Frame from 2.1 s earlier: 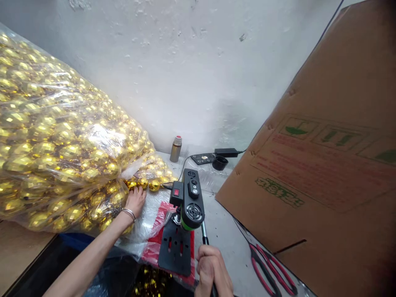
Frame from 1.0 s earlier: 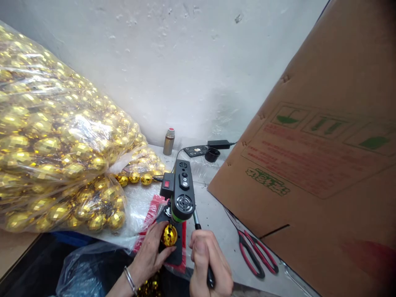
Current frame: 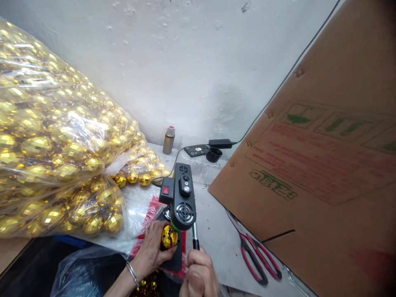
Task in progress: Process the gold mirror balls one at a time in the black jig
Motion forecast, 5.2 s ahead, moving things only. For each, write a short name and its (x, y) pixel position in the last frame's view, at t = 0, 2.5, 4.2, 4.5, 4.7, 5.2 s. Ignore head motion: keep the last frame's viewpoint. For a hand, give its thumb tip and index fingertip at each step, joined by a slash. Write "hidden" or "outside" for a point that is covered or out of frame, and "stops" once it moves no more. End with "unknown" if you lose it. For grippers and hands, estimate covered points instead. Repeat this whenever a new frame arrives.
gold mirror ball: (145, 179) (148, 193) (170, 236) stops
left hand: (171, 245)/(171, 228) (154, 195)/(150, 185) (173, 246)/(173, 227) stops

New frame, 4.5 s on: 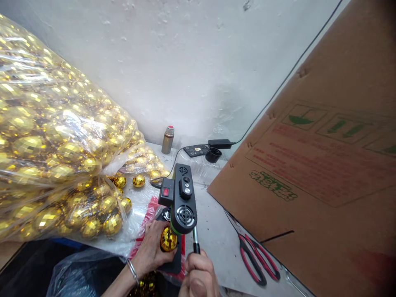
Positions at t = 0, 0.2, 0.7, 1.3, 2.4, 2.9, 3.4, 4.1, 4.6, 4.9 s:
gold mirror ball: (139, 181) (139, 181) (139, 181) (139, 181) (139, 181) (139, 181) (147, 191) (141, 233) (165, 242) (168, 239)
right hand: (193, 272)/(181, 279) (199, 276)/(184, 284) stops

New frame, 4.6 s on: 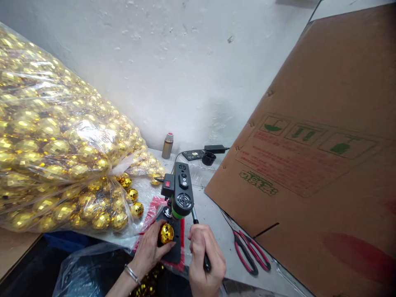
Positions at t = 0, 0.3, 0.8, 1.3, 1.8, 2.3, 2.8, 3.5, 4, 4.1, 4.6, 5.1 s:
gold mirror ball: (137, 210) (137, 210) (137, 210) (137, 210) (137, 210) (137, 210) (138, 210) (153, 223) (165, 227) (167, 228) (167, 231) (169, 231)
metal press lever with black grip: (196, 223) (196, 223) (193, 230) (193, 230) (189, 234) (197, 220) (194, 227) (196, 222) stops
left hand: (170, 242)/(167, 223) (174, 237)/(172, 225) (173, 237)/(170, 226) (173, 237)/(171, 225) (173, 237)/(170, 225) (171, 254)/(168, 230) (140, 202)/(138, 208) (152, 216)/(153, 212) (168, 234)/(162, 218) (168, 236)/(164, 220) (168, 239)/(165, 222) (173, 241)/(171, 223)
right hand: (196, 234)/(188, 247) (197, 235)/(188, 248) (194, 247)/(182, 260) (195, 250)/(181, 259) (189, 253)/(178, 261) (201, 228)/(191, 243) (194, 238)/(184, 253) (197, 232)/(188, 247) (196, 238)/(186, 249) (195, 239)/(185, 251) (198, 234)/(188, 247) (197, 234)/(189, 248)

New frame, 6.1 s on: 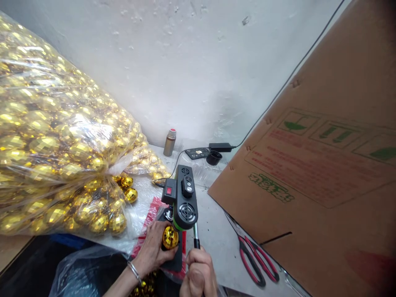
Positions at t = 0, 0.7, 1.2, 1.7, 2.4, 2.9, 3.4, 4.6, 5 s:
gold mirror ball: (170, 238) (168, 238) (163, 259) hidden hidden hidden hidden hidden hidden
gold mirror ball: (131, 196) (131, 196) (131, 196) (134, 195) (159, 227) (169, 241) (169, 236) stops
metal press lever with black grip: (197, 243) hidden hidden (200, 239) (204, 233) (203, 235) (199, 242) (197, 243) (191, 244)
left hand: (171, 247)/(171, 229) (174, 248)/(173, 228) (168, 269)/(166, 234) (139, 193)/(136, 191) (163, 230)/(160, 215) (170, 249)/(169, 229) (171, 246)/(170, 229) (170, 245)/(171, 227) (171, 244)/(172, 225)

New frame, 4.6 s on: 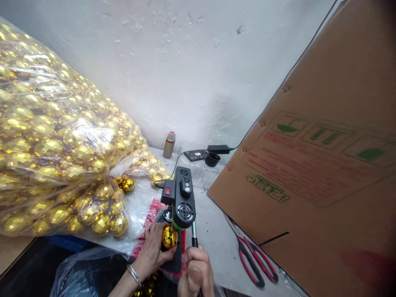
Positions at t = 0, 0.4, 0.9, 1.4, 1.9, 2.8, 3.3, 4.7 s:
gold mirror ball: (128, 185) (128, 185) (128, 185) (135, 188) (150, 210) (165, 235) (156, 232) (169, 238)
metal press lever with black grip: (195, 243) (189, 244) (198, 236) (197, 238) (201, 233) (199, 234) (200, 234) (196, 242)
left hand: (170, 247)/(171, 229) (171, 245)/(171, 227) (157, 246)/(153, 218) (139, 188)/(138, 183) (148, 200)/(152, 201) (168, 242)/(166, 225) (158, 232)/(156, 220) (172, 245)/(171, 229)
right hand: (195, 265)/(181, 275) (190, 267)/(177, 273) (197, 246)/(187, 265) (196, 251)/(185, 268) (201, 241)/(192, 261) (200, 246)/(191, 263) (200, 248)/(191, 267) (199, 264)/(184, 276)

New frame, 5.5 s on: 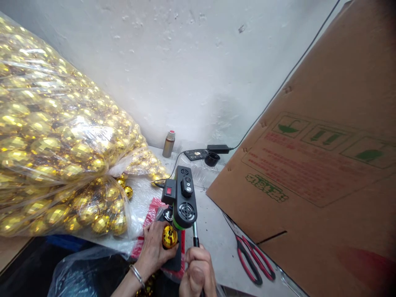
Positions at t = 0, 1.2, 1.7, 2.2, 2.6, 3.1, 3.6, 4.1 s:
gold mirror ball: (127, 192) (124, 192) (148, 210) (166, 237) (169, 232) (170, 237) stops
metal press lever with black grip: (196, 242) (197, 238) (200, 235) (201, 234) (201, 235) (198, 239) (196, 242) (196, 241)
left hand: (172, 243)/(170, 229) (131, 193)/(134, 190) (151, 207)/(147, 198) (165, 245)/(167, 226) (171, 242)/(171, 222) (170, 248)/(171, 228) (171, 246)/(171, 228) (170, 244)/(170, 227)
right hand: (201, 265)/(185, 275) (197, 252)/(186, 273) (200, 246)/(190, 265) (200, 246)/(190, 263) (202, 249)/(192, 268) unknown

